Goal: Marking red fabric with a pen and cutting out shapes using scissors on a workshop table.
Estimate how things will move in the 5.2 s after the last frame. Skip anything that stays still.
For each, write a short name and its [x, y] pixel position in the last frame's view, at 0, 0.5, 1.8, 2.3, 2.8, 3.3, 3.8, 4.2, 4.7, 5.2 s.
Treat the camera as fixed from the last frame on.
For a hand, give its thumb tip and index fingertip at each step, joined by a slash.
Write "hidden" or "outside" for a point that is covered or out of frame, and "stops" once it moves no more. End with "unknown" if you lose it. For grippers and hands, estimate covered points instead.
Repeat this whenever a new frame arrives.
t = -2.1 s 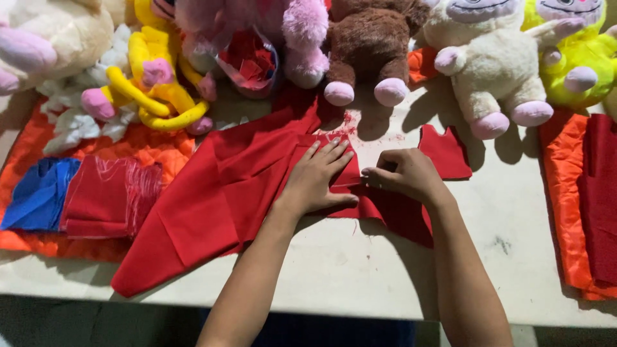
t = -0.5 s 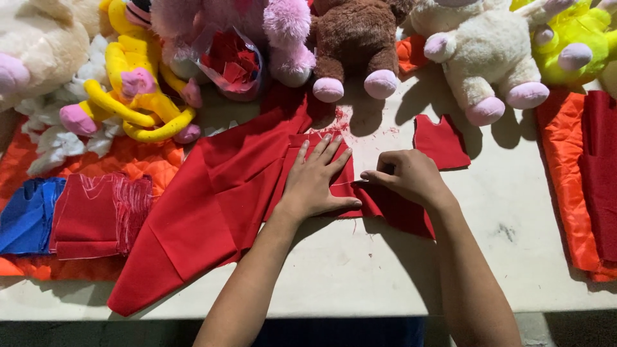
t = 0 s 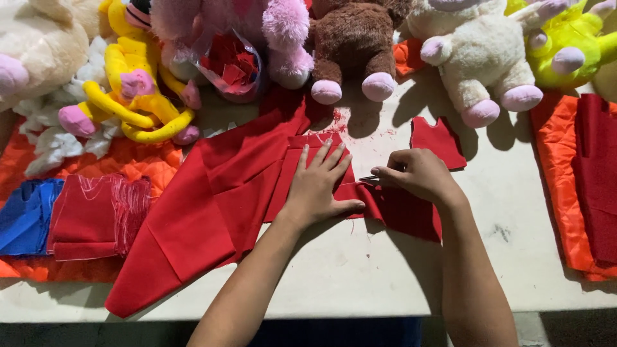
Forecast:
small metal thread snips: [371, 179] [364, 182] [362, 181] [358, 181] [362, 181] [349, 182] [350, 182] [355, 181] [343, 183] [342, 183]
left hand: [363, 209]/[351, 158] [363, 212]/[353, 156] [360, 212]/[353, 160] [356, 211]/[345, 153] [350, 212]/[342, 156] [350, 212]/[343, 156] [348, 212]/[343, 156] stops
right hand: [375, 173]/[390, 178] [364, 177]/[379, 179] [365, 176]/[379, 178] [359, 179]/[373, 180] [363, 176]/[378, 178] [353, 180]/[366, 180] [354, 178]/[365, 179] [358, 178]/[372, 179] [345, 180]/[357, 181] [346, 179]/[357, 181]

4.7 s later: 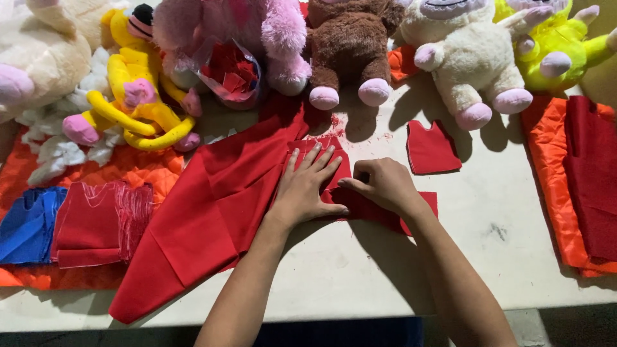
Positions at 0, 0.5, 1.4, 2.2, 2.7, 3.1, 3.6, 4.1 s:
small metal thread snips: [342, 186] [341, 186] [337, 186] [337, 185] [330, 187] [343, 183] [334, 185] [330, 185]

